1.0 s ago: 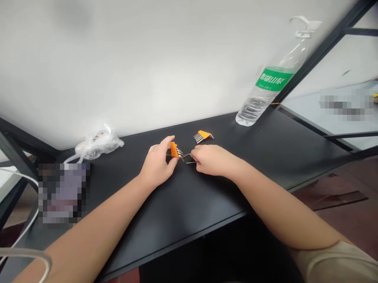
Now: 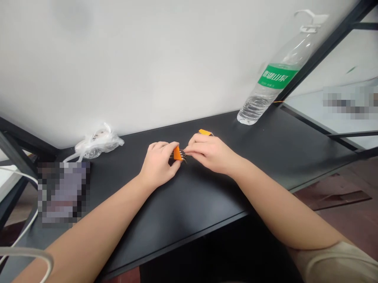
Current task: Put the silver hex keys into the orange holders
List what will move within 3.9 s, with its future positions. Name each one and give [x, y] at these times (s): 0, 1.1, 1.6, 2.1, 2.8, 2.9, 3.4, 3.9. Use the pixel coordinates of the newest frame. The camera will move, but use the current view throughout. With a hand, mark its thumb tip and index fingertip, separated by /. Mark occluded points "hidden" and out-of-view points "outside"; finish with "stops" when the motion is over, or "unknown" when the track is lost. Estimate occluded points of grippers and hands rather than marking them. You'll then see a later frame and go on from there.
orange hex key holder: [177, 153] [171, 146] [173, 148] [173, 149] [176, 153] [177, 155] [176, 151] [174, 150]
left hand: [178, 159]/[180, 147] [172, 154]/[173, 139] [174, 155]/[175, 141] [174, 156]/[175, 142] [177, 159]/[179, 146] [178, 159]/[181, 148] [178, 158]/[180, 142] [176, 157]/[175, 139]
right hand: [191, 153]/[186, 158] [196, 158]/[198, 160] [196, 154]/[195, 156] [196, 154]/[197, 155] [190, 150]/[187, 156] [188, 152]/[185, 159] [187, 152]/[189, 152] [194, 154]/[193, 155]

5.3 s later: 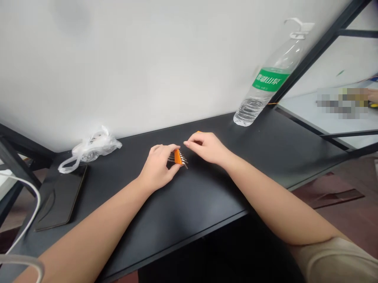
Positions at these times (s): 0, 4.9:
orange hex key holder: [177, 156] [177, 145]
black smartphone: [61, 197] [78, 214]
left hand: [180, 163]/[181, 149] [78, 179]/[72, 180]
right hand: [187, 143]/[192, 149] [95, 250]/[78, 229]

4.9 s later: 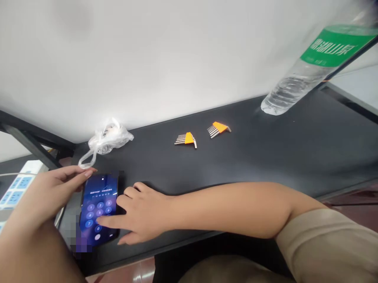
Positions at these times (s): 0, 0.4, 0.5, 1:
black smartphone: [98, 211] [98, 211] [99, 210] [102, 196]
left hand: [94, 173]/[90, 172] [95, 174]/[90, 172] [95, 174]/[90, 173] [88, 164]/[82, 156]
right hand: [117, 241]/[100, 221] [117, 253]/[96, 233] [117, 254]/[97, 232] [109, 214]/[117, 186]

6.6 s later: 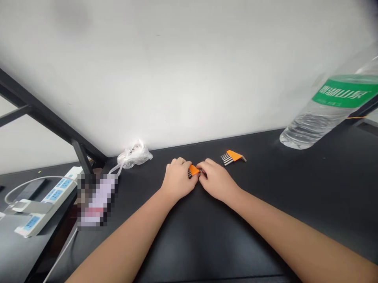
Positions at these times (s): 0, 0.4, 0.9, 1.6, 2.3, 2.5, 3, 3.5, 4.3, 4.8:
orange hex key holder: [193, 170] [192, 171] [191, 169] [199, 172] [202, 175] [203, 178] [193, 171] [189, 165] [191, 166] [192, 167]
largest silver hex key: hidden hidden [200, 169] hidden hidden hidden [206, 171] [204, 183] stops
left hand: [197, 174]/[195, 167] [195, 176]/[191, 168] [193, 174]/[193, 163] [201, 178]/[204, 160] [202, 178]/[206, 170] [208, 184]/[204, 162] [195, 174]/[193, 165] [195, 169]/[191, 162] [197, 171]/[193, 164] [197, 172]/[192, 163]
right hand: [204, 173]/[198, 172] [204, 174]/[197, 174] [212, 169]/[207, 169] [199, 169]/[196, 166] [200, 166]/[208, 174] [198, 167]/[207, 176] [211, 150]/[218, 160] [206, 149]/[214, 158] [210, 159]/[222, 164] [221, 169]/[222, 171]

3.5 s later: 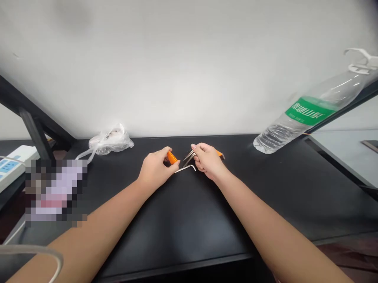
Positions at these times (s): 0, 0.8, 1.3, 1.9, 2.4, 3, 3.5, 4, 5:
large silver hex key: hidden [194, 170] [193, 171] [193, 171] [198, 171] [195, 167] [186, 173] [183, 177] [189, 179]
medium silver hex key: hidden hidden [188, 164] [188, 164] [188, 164] [188, 164] hidden hidden [192, 172]
right hand: [191, 144]/[197, 154] [193, 154]/[203, 160] [202, 164]/[203, 166] [203, 164]/[196, 165] [211, 174]/[204, 172] [207, 166]/[202, 165] [197, 172]/[189, 170] [193, 181]/[183, 178] [193, 179]/[190, 179]

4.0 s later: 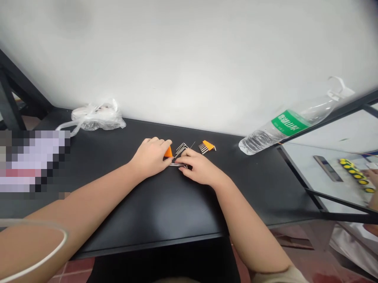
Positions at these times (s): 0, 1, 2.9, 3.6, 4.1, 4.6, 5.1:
medium silver hex key: hidden [183, 161] [190, 164] [190, 164] [186, 161] [179, 165] [179, 165]
small silver hex key: [181, 150] [181, 150] [181, 150] [181, 150] [181, 150] [179, 150] [182, 162]

